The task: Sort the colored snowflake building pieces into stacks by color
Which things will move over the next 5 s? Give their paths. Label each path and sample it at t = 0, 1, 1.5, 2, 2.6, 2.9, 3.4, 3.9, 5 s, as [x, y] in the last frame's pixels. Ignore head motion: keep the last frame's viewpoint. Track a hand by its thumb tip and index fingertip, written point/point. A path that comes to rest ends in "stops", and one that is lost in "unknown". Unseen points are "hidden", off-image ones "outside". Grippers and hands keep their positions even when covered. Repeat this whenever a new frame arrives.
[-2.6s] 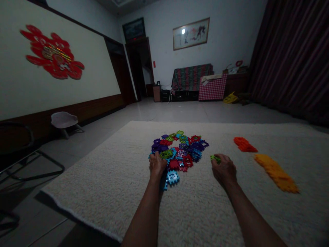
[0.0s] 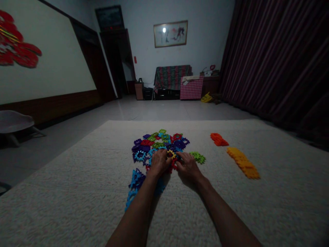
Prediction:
small stack of green snowflake pieces: [198, 158] [198, 158] [198, 158] [198, 158] [198, 158] [198, 158] [198, 158] [192, 155] [187, 148]
yellow snowflake piece: [171, 154] [179, 158] [243, 166] [253, 173] [253, 175] hidden hidden hidden hidden
left hand: [168, 157]/[167, 153] [175, 153]/[174, 151] [180, 163]/[182, 161] [179, 163]/[182, 161] [179, 163]/[183, 162] [172, 157]/[177, 156] [167, 169]/[164, 161] [181, 161]/[178, 154] [179, 153]/[176, 148]
right hand: [178, 161]/[174, 154] [176, 161]/[177, 154] [236, 167]/[243, 161] [247, 174]/[258, 170] [249, 171]/[261, 165] [234, 170]/[239, 160] [197, 162]/[200, 154] [196, 160]/[196, 154] [191, 152]/[190, 146]

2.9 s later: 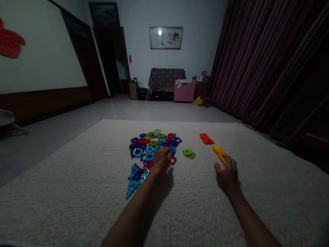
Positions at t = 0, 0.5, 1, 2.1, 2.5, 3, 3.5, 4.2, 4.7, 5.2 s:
small stack of green snowflake pieces: [189, 154] [189, 154] [184, 151] [180, 146] stops
green snowflake piece: hidden hidden hidden [154, 142] [156, 141] [159, 141] [162, 140] [166, 145] [166, 142] [183, 146]
left hand: [167, 153]/[171, 152] [162, 164]/[160, 157] [174, 156]/[172, 151] [173, 150]/[171, 146] [156, 143]/[157, 140] [157, 145]/[157, 142] [158, 140]/[160, 136] [161, 145]/[161, 144] [162, 142]/[162, 141] [160, 138]/[162, 137]
right hand: [217, 163]/[221, 155] [188, 158]/[191, 151] [187, 156]/[187, 151] [183, 149]/[183, 144] [166, 142]/[163, 142] [164, 143]/[166, 147] [165, 143]/[161, 137] [170, 140]/[166, 139] [168, 140]/[164, 138] [186, 141]/[183, 137]

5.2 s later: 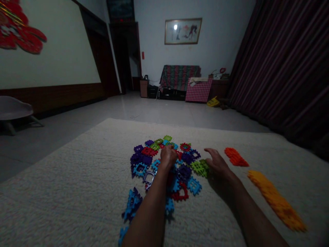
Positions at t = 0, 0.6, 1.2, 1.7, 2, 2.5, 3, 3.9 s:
green open-frame snowflake piece: hidden hidden [182, 144] [191, 137] [193, 143] [204, 165] [199, 162] [206, 164]
green square snowflake piece: [168, 138] [168, 138] [171, 140] [175, 136] [187, 145] [203, 167] hidden hidden
left hand: [170, 150]/[173, 148] [171, 144]/[172, 148] [173, 141]/[171, 139] [172, 135]/[175, 132] [183, 142]/[185, 138] [191, 163]/[195, 159] [164, 145]/[168, 143] [169, 153]/[172, 150]
right hand: [207, 159]/[201, 152] [193, 155]/[188, 149] [185, 149]/[183, 144] [190, 141]/[188, 141] [189, 148]/[186, 147] [210, 167]/[207, 163] [200, 164]/[193, 154] [178, 152]/[174, 148]

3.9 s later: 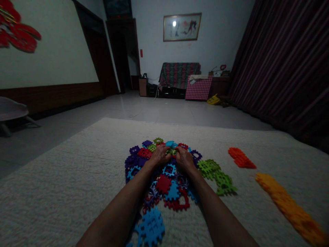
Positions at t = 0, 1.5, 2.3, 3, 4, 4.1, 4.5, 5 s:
bunch of green snowflake pieces: [173, 151] [177, 142] [184, 149] [181, 168] [192, 161] [200, 161] [214, 168] [214, 168]
left hand: [168, 155]/[171, 150] [163, 145]/[166, 141] [175, 152]/[172, 160] [174, 157]/[177, 161] [178, 157]/[180, 154] [178, 158]/[180, 155] [175, 160]/[181, 156] [169, 147]/[170, 142]
right hand: [178, 153]/[173, 149] [180, 144]/[179, 141] [185, 147]/[186, 148] [187, 167]/[185, 159] [197, 160]/[193, 155] [206, 160]/[201, 155] [196, 163]/[190, 158] [190, 166]/[184, 163]

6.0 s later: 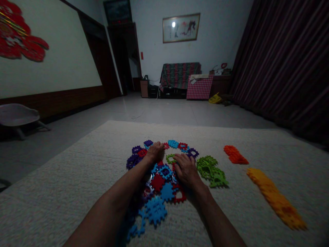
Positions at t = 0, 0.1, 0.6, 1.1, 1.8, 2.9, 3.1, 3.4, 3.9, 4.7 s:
green round snowflake piece: hidden hidden [172, 157] [181, 155] [183, 157] [203, 166] [208, 167] stops
left hand: [162, 149]/[163, 149] [162, 149]/[163, 148] [170, 158]/[171, 158] [177, 155]/[180, 152] [173, 149]/[172, 148] [181, 176]/[179, 169] [172, 168]/[171, 163] [179, 172]/[179, 170] [173, 168]/[176, 167] [177, 166]/[178, 166]
right hand: [177, 164]/[172, 159] [175, 166]/[170, 163] [180, 162]/[175, 158] [181, 158]/[180, 151] [184, 156]/[182, 152] [210, 170]/[205, 160] [194, 184]/[188, 173] [191, 184]/[184, 176] [187, 181]/[184, 171] [185, 176]/[183, 161]

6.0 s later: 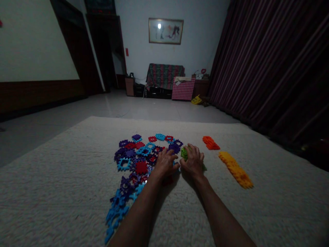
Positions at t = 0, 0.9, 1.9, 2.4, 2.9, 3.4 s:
green gear-shaped piece: [185, 153] [194, 154] stops
bunch of blue and purple snowflake pieces: [121, 199] [121, 199] [132, 215] [145, 198] [147, 168] hidden
left hand: [177, 164]/[178, 159] [164, 152]/[166, 148] [126, 198]/[126, 186] [139, 184]/[139, 173] [142, 162]/[147, 158] [146, 139]/[149, 136]
right hand: [185, 158]/[183, 148] [173, 151]/[171, 146] [155, 198]/[160, 179] [148, 202]/[155, 176] [150, 182]/[145, 167] [149, 152]/[145, 144]

